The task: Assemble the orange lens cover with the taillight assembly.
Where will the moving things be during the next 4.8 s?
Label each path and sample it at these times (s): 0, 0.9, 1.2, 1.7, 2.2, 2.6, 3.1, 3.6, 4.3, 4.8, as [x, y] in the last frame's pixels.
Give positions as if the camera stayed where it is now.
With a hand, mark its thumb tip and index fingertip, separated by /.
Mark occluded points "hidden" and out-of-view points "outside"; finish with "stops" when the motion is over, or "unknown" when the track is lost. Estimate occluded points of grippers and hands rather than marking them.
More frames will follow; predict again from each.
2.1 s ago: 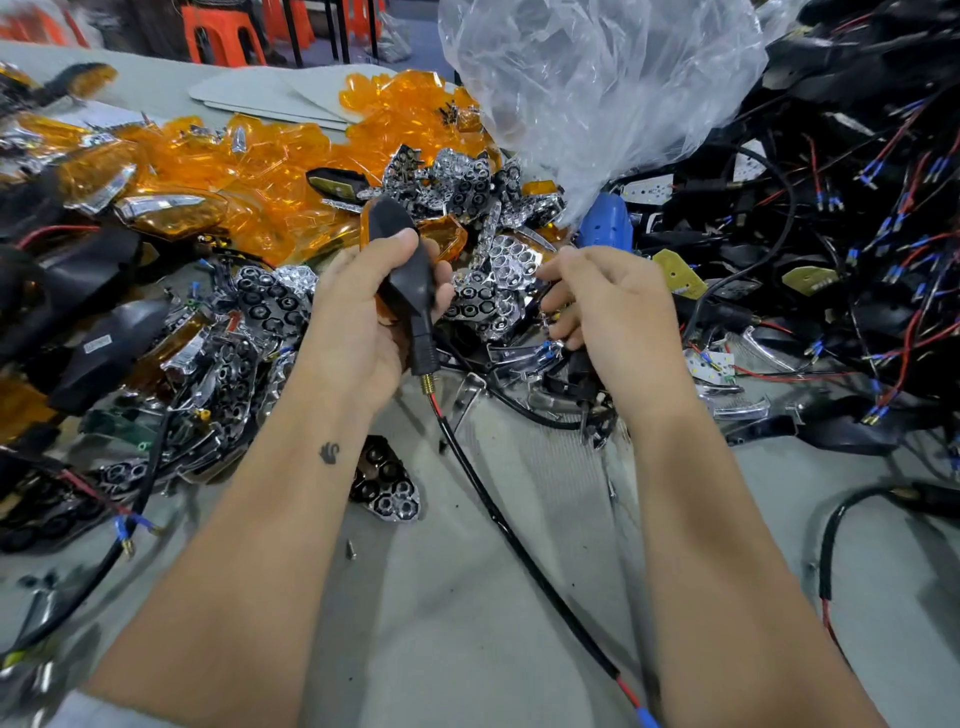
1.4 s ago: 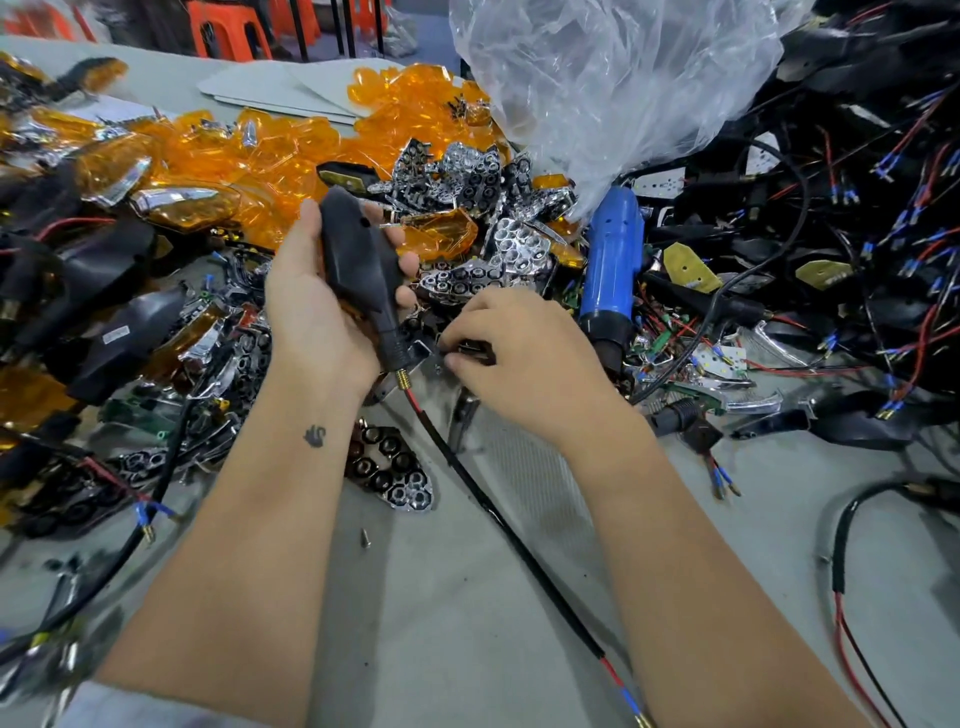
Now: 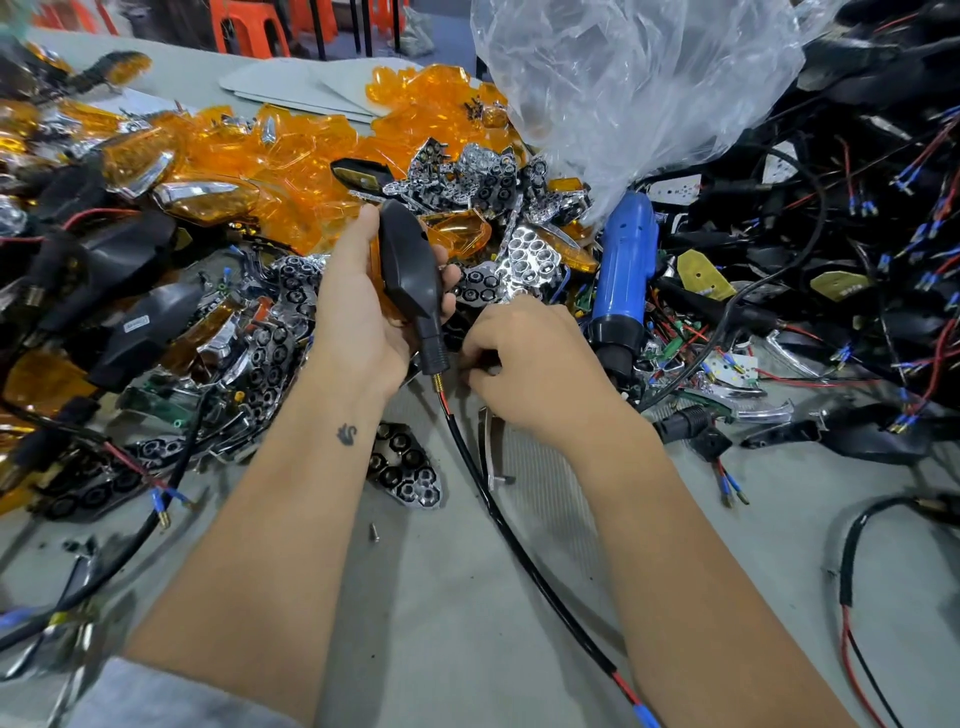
black taillight with orange lens and cable: [408, 270] [408, 270] [410, 270] [423, 270] [499, 282] [552, 333] [599, 323] [594, 325] [577, 334] [512, 293]
left hand: [379, 208]/[433, 236] [382, 206]/[436, 237] [383, 208]/[438, 238] [402, 210]/[447, 239] [539, 292]/[528, 275] [574, 383]/[567, 253] [609, 338]/[613, 298] [604, 340]/[615, 276] [614, 347]/[612, 319] [516, 258]/[522, 262]
right hand: [475, 359]/[455, 362] [475, 361]/[457, 357] [471, 359]/[490, 357] [495, 310]/[503, 319] [539, 262]/[540, 249] [593, 244]/[580, 245] [689, 255]/[679, 248] [677, 260]/[666, 250] [678, 232]/[660, 235] [604, 231]/[593, 229]

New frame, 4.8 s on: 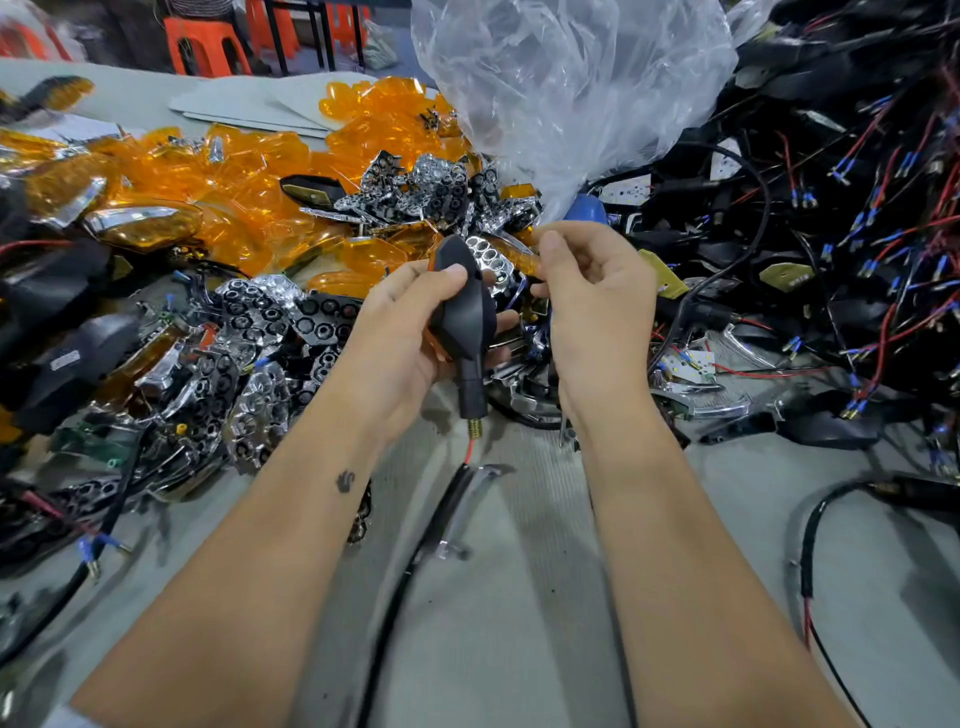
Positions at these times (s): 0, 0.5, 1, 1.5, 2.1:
black taillight with orange lens and cable: [462, 305] [463, 306] [462, 307] [463, 320] [447, 322]
left hand: [462, 270]/[471, 273] [447, 271]/[482, 270] [451, 264]/[495, 272] [448, 268]/[496, 289] [447, 271]/[468, 279]
right hand: [549, 237]/[535, 237] [494, 275]/[481, 259] [485, 277]/[483, 272] [493, 265]/[475, 250] [581, 248]/[556, 242]

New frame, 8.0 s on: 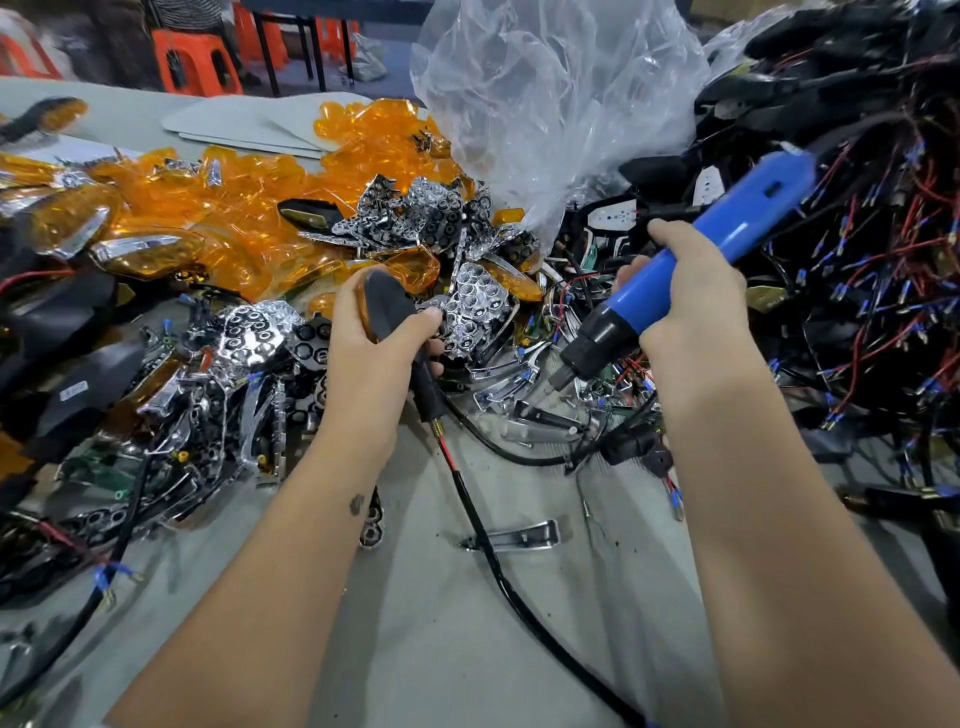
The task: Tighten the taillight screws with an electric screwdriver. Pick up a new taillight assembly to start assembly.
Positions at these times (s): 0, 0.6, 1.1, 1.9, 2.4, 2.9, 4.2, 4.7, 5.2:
black taillight with orange lens and cable: [391, 318] [402, 303] [386, 274] [211, 242] outside outside hidden hidden hidden
blue electric screwdriver: [693, 258] [573, 276] stops
black taillight housing with LED board and cable: hidden [650, 289] [650, 289] [650, 289] [650, 289] [650, 289] [654, 264] [482, 272] [187, 185]
curved chrome trim strip: [514, 537] [514, 537] [425, 503] [312, 460] [329, 456] hidden hidden hidden hidden
black and chrome multi-hole reflector: [372, 519] [372, 519] [364, 497] hidden hidden hidden hidden hidden hidden
left hand: [430, 309]/[393, 268] [429, 309]/[394, 271] [384, 238]/[398, 255] [168, 225]/[226, 196] [263, 266]/[291, 257] [376, 306]/[382, 290] [576, 351]/[605, 335] [534, 272]/[522, 266] [233, 169]/[211, 178]
right hand: [642, 230]/[658, 247] [490, 319]/[475, 311] [429, 524]/[410, 489] [345, 421]/[340, 410] [368, 429]/[357, 403] [454, 382]/[448, 381] [675, 303]/[700, 288] [550, 328]/[548, 300] [593, 295]/[582, 269]

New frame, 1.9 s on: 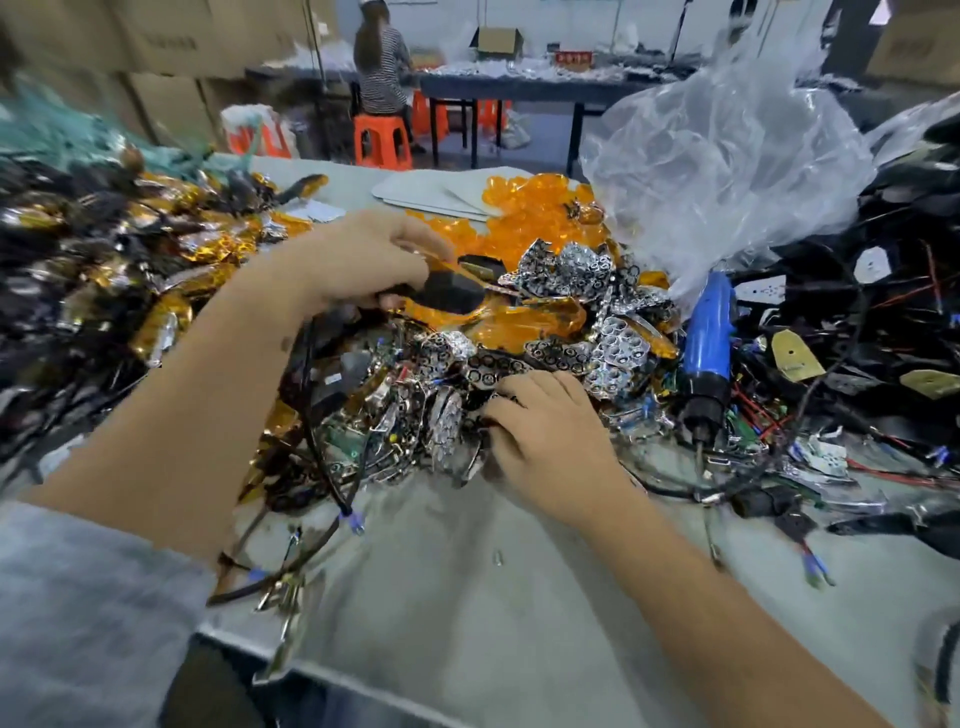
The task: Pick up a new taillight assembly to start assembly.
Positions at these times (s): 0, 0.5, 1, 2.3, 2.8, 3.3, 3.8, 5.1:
black taillight with orange lens and cable: [438, 287] [272, 289] [272, 289] hidden hidden hidden hidden hidden
black taillight housing with LED board and cable: [795, 359] [795, 359] [795, 359] [803, 333] [635, 326] [446, 251] [614, 339] [647, 374]
left hand: [418, 274]/[455, 256] [459, 306]/[474, 300] [530, 345]/[533, 332] [713, 403]/[742, 393] [680, 331]/[667, 324] [468, 240]/[448, 245] [625, 344]/[629, 348] [624, 372]/[668, 354]
right hand: [503, 431]/[498, 422] [519, 441]/[511, 419] [595, 415]/[587, 413] [820, 373]/[851, 362] [689, 380]/[688, 356] [735, 355]/[726, 332] [688, 337]/[826, 297] [652, 355]/[675, 357]

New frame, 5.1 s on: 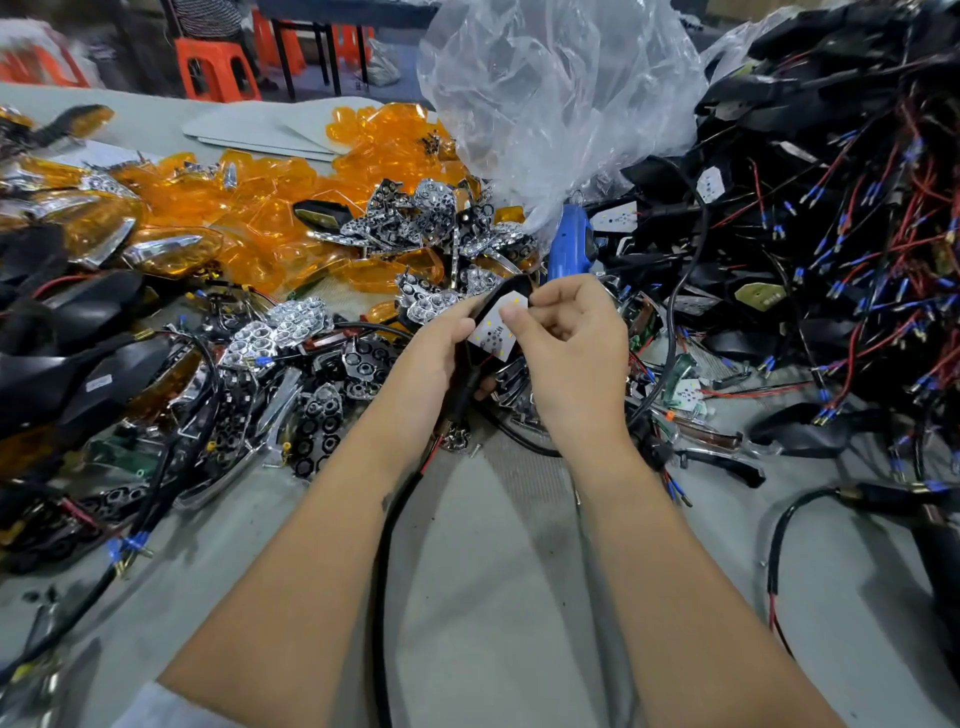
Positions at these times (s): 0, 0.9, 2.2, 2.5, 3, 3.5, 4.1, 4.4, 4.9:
black taillight housing with LED board and cable: [495, 321] [353, 280] [463, 311] [458, 316] [454, 334] [455, 336] [468, 329] [471, 327] [497, 350]
chrome multi-hole reflector: hidden [443, 324] [508, 294] [491, 298] [464, 313] [468, 315] [479, 310] [476, 307] [503, 339]
left hand: [474, 321]/[519, 296] [344, 271]/[368, 270] [469, 300]/[480, 302] [464, 297]/[484, 303] [455, 305]/[493, 309] [452, 287]/[502, 299] [466, 294]/[475, 278] [506, 334]/[510, 292] [521, 387]/[532, 306]
right hand: [502, 298]/[523, 298] [469, 355]/[468, 307] [507, 306]/[503, 302] [505, 306]/[500, 306] [472, 328]/[476, 322] [474, 321]/[480, 311] [481, 321]/[490, 273] [500, 320]/[490, 279] [530, 280]/[494, 288]

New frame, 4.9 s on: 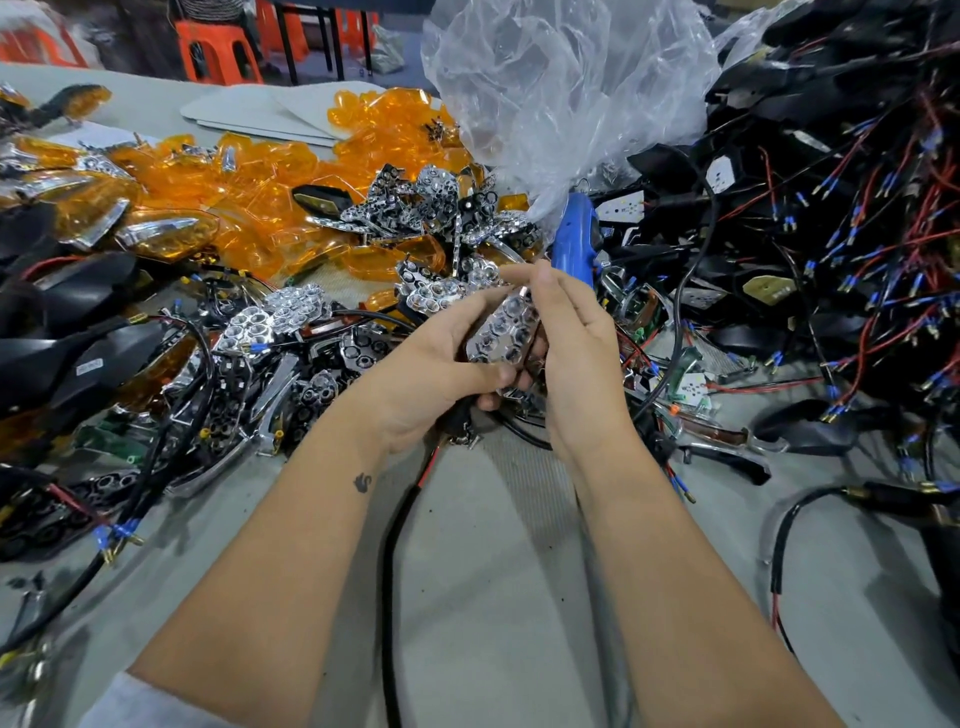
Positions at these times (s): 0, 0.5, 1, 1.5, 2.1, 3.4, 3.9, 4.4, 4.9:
black taillight housing with LED board and cable: [498, 339] [503, 359] [480, 326] [550, 274] [609, 273] [605, 289] [601, 290] stops
chrome multi-hole reflector: [504, 329] [511, 348] [486, 309] [557, 263] [617, 263] [613, 280] [608, 281] stops
left hand: [522, 378]/[535, 295] [535, 349]/[553, 301] [499, 333]/[495, 256] [481, 313]/[489, 271] [509, 364]/[514, 365] [474, 328]/[484, 334] [473, 332]/[482, 337] [470, 339]/[484, 347] [467, 327]/[482, 339]
right hand: [533, 268]/[495, 276] [537, 276]/[498, 299] [515, 278]/[483, 271] [559, 237]/[537, 247] [618, 238]/[599, 262] [590, 265]/[596, 268] [587, 263]/[600, 260] [559, 270]/[588, 264] [656, 264]/[593, 256]

